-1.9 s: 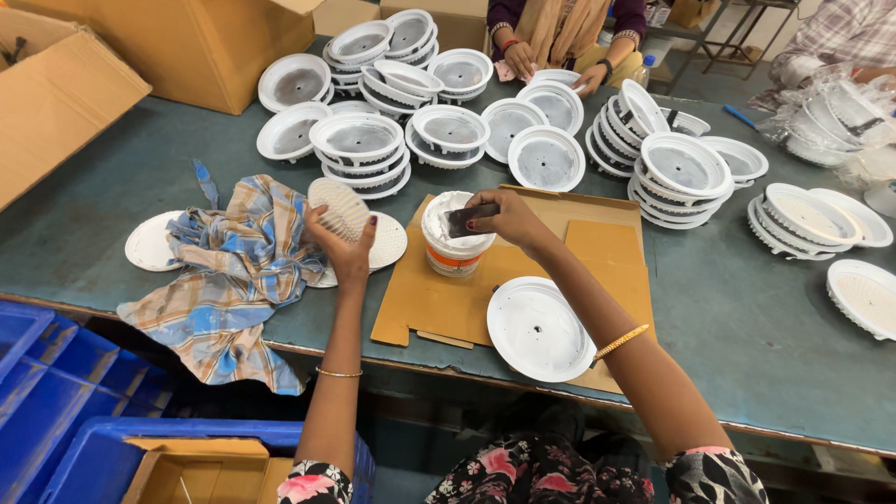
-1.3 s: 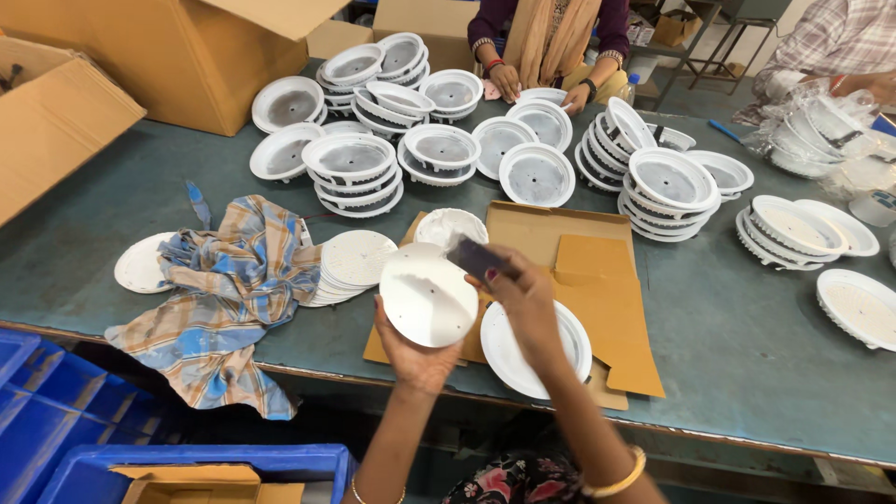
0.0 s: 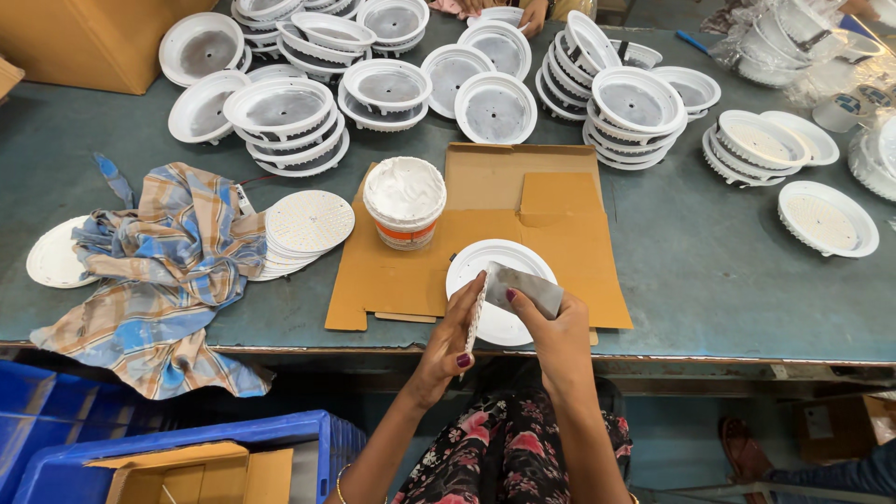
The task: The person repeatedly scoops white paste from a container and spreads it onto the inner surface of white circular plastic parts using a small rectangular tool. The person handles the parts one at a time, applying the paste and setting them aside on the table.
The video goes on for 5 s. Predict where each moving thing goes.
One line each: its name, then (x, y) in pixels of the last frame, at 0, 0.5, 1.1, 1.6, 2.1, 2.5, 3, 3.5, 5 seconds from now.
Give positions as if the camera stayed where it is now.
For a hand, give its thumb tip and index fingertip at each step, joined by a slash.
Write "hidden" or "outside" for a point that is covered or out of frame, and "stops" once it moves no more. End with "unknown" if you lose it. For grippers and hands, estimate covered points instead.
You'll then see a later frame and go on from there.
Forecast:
small rectangular metal scraper: (522, 291) (514, 322) (517, 337) (521, 355) (523, 359) (539, 372) (519, 337) (531, 315) (549, 305)
flat white LED disc: (475, 316) (481, 319) (482, 325) (477, 326) (491, 314) (498, 304) (482, 310) (492, 314) (507, 325)
left hand: (470, 362)/(484, 274) (467, 325)/(486, 276) (438, 292)/(494, 287) (435, 297)/(489, 297) (479, 318)/(492, 283) (510, 335)/(493, 264) (463, 328)/(481, 279) (469, 330)/(494, 283) (493, 339)/(506, 287)
right hand: (512, 296)/(512, 285) (503, 324)/(502, 308) (520, 346)/(507, 323) (526, 356)/(510, 332) (512, 360)/(508, 336) (526, 375)/(521, 358) (509, 338)/(508, 319) (523, 317)/(522, 295) (540, 306)/(543, 309)

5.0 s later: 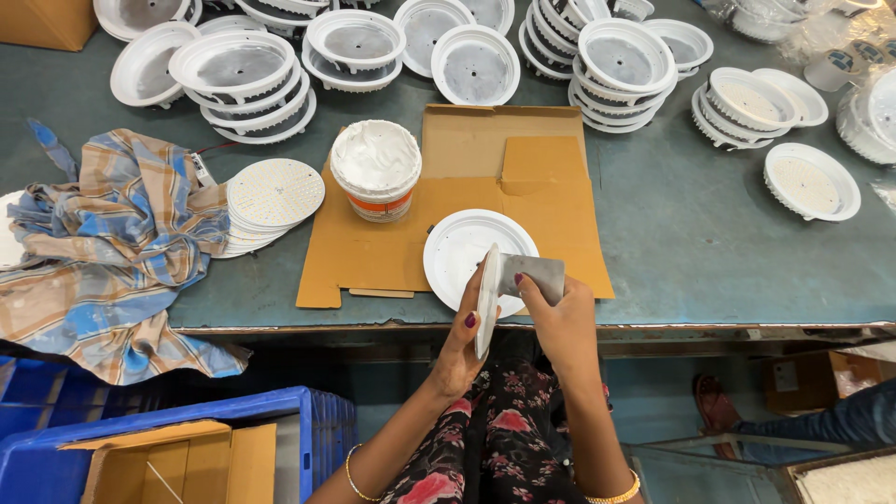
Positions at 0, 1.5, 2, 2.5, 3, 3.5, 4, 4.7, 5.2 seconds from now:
small rectangular metal scraper: (531, 277) (529, 296) (520, 316) (608, 317) (696, 273) (684, 272) (670, 274) hidden hidden
flat white LED disc: (487, 300) (485, 291) (492, 281) (467, 236) (481, 264) (485, 259) (680, 192) (808, 184) (839, 179)
white round plastic housing: (482, 262) (482, 262) (482, 262) (482, 262) (482, 262) (492, 256) (687, 187) (813, 181) (839, 178)
left hand: (472, 315)/(487, 259) (441, 269)/(495, 262) (447, 259)/(510, 257) (429, 216)/(479, 206) (503, 289)/(477, 226) (443, 266)/(436, 251) (647, 183)/(636, 175) (795, 165)/(771, 153) (818, 263)/(839, 242)
right hand: (521, 279)/(525, 281) (531, 305)/(519, 281) (514, 327)/(502, 292) (607, 331)/(595, 291) (703, 273)/(693, 272) (692, 273)/(683, 268) (677, 274)/(673, 273) (661, 279)/(660, 276) (685, 269)/(689, 264)

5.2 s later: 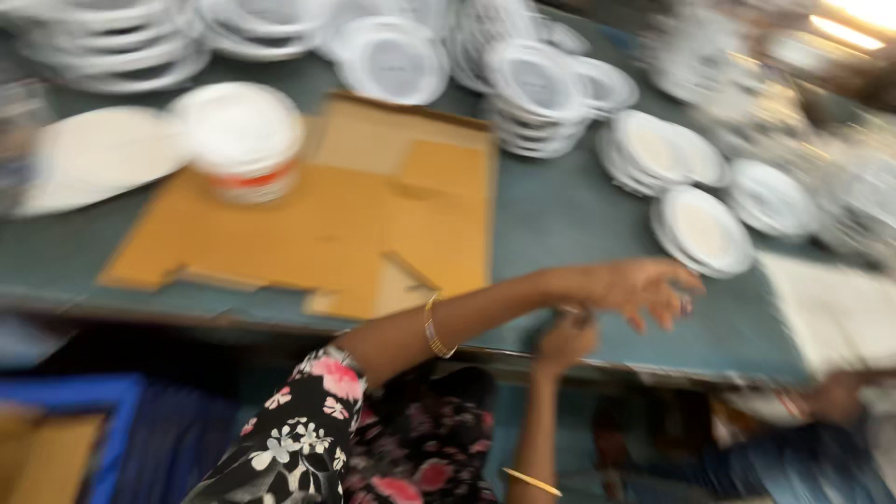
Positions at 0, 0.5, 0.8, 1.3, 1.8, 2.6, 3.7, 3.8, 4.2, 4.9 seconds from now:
small rectangular metal scraper: hidden (606, 284) (417, 263) (77, 183) (73, 178) (51, 194) (57, 198) (56, 197) (56, 197) (73, 188)
left hand: (677, 309)/(701, 291) (100, 200)/outside outside (13, 232)/outside outside (54, 231)/(49, 221) (69, 228)/(47, 229) (69, 229)/(45, 230) (58, 232)/(37, 230) (65, 230)/(71, 221)
right hand: (576, 302)/(581, 297) (615, 256)/(620, 257) (428, 275)/(440, 253) (72, 183)/(68, 165) (74, 179)/(73, 164) (66, 202)/(50, 180) (51, 215)/(50, 189) (58, 217)/(52, 188) (67, 220)/(52, 188) (90, 198)/(78, 188)

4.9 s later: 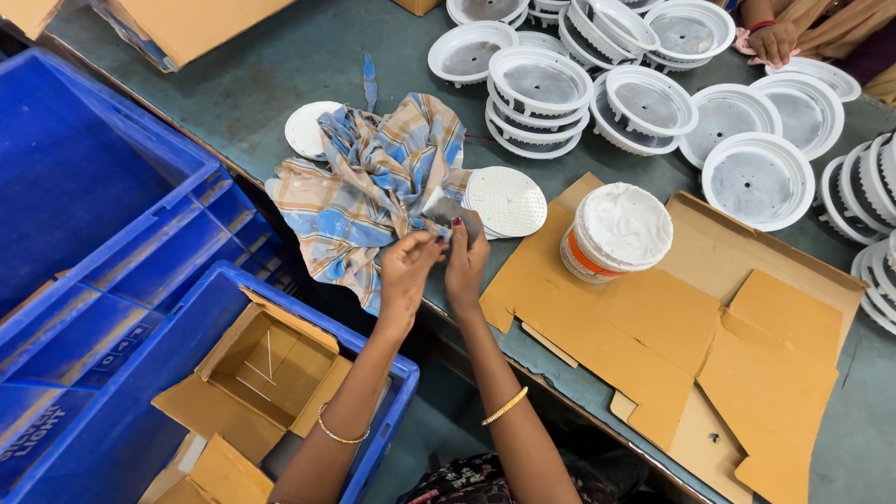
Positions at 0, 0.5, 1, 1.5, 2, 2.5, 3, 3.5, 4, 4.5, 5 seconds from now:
small rectangular metal scraper: (449, 213) (449, 221) (441, 213) (608, 313) (778, 421) (747, 416) (750, 415) (792, 440) (756, 416) stops
white round plastic housing: (757, 181) (757, 181) (757, 181) (757, 181) (757, 181) (757, 181) (781, 183) (755, 319) (675, 387) (667, 375) (667, 375)
blue and beige plaid cloth: (371, 190) (373, 195) (370, 194) (392, 196) stops
left hand: (436, 244)/(440, 238) (445, 235)/(443, 230) (421, 228)/(421, 229) (460, 276)/(456, 251) (757, 319)/(738, 298) (699, 177)/(669, 169) (769, 155)/(752, 156) (718, 267)/(690, 267) (645, 390)/(652, 377) (652, 451)/(644, 410) (640, 432)/(630, 396)
right hand: (457, 224)/(450, 213) (446, 232)/(449, 211) (443, 226)/(443, 204) (617, 336)/(624, 311) (798, 437)/(784, 432) (761, 427)/(737, 415) (767, 423)/(739, 413) (804, 452)/(788, 438) (775, 435)/(774, 421) (773, 424)/(764, 411) (774, 421)/(757, 406)

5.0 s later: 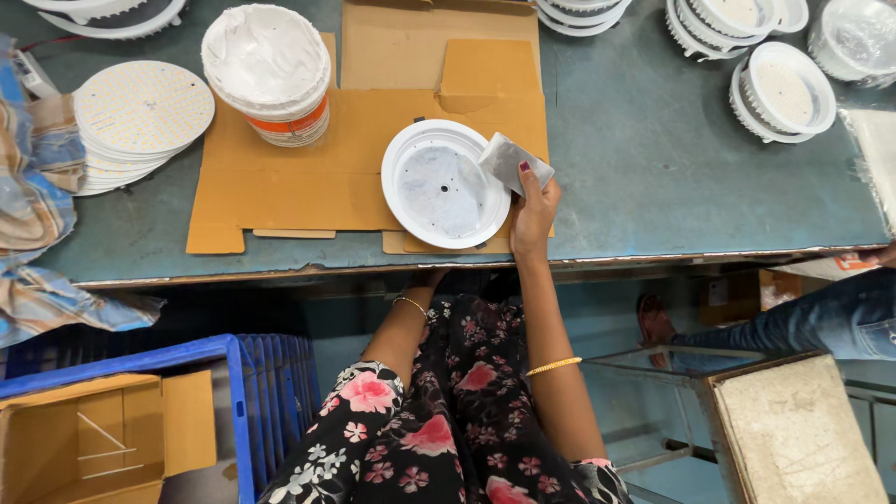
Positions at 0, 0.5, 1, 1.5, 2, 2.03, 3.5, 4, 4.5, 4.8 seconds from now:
small rectangular metal scraper: (515, 165) (515, 164) (512, 162) (513, 164) (516, 162) (517, 162) (531, 167) (504, 67) (294, 58) (283, 61)
white round plastic housing: (445, 185) (445, 185) (445, 185) (445, 185) (445, 185) (445, 185) (453, 186) (463, 194) stops
left hand: (472, 238)/(453, 216) (471, 237)/(453, 217) (469, 235)/(453, 217) (470, 242)/(458, 228) outside/(733, 463) outside/(750, 467) (402, 133)/(424, 134) (425, 163)/(444, 161) (421, 163)/(436, 156) (420, 161)/(434, 159)
right hand: (528, 166)/(516, 162) (526, 165)/(514, 159) (525, 165)/(513, 160) (525, 163)/(514, 158) (526, 164)/(520, 160) (528, 164)/(520, 159) (543, 171)/(537, 161) (514, 77)/(510, 66) (302, 52)/(283, 57) (309, 57)/(283, 64)

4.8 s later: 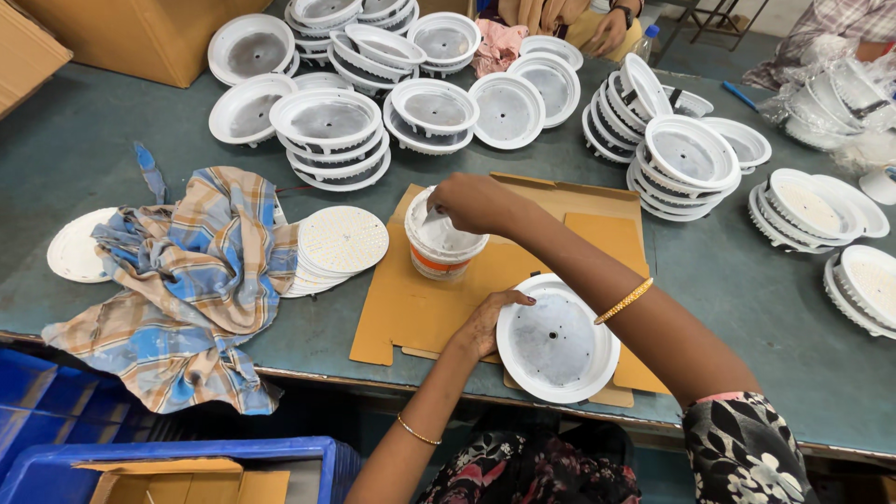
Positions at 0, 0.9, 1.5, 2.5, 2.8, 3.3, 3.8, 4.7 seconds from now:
small rectangular metal scraper: (435, 213) (464, 197) (538, 193) (558, 348) (590, 356) (618, 339) (590, 373) (597, 396)
white round plastic housing: (557, 339) (559, 337) (554, 336) (551, 337) (558, 343) (578, 358) (579, 352) (587, 355)
left hand: (527, 300)/(535, 300) (529, 301)/(540, 297) (498, 261)/(544, 286) (521, 281)/(536, 287) (528, 298)/(534, 295) (580, 328)/(565, 306) (586, 308)/(570, 297) (593, 312)/(572, 301)
right hand: (456, 212)/(434, 215) (473, 192)/(460, 188) (554, 191)/(541, 180) (557, 375)/(558, 344) (595, 366)/(592, 349) (607, 340)/(605, 342) (581, 372)/(575, 343) (593, 398)/(588, 374)

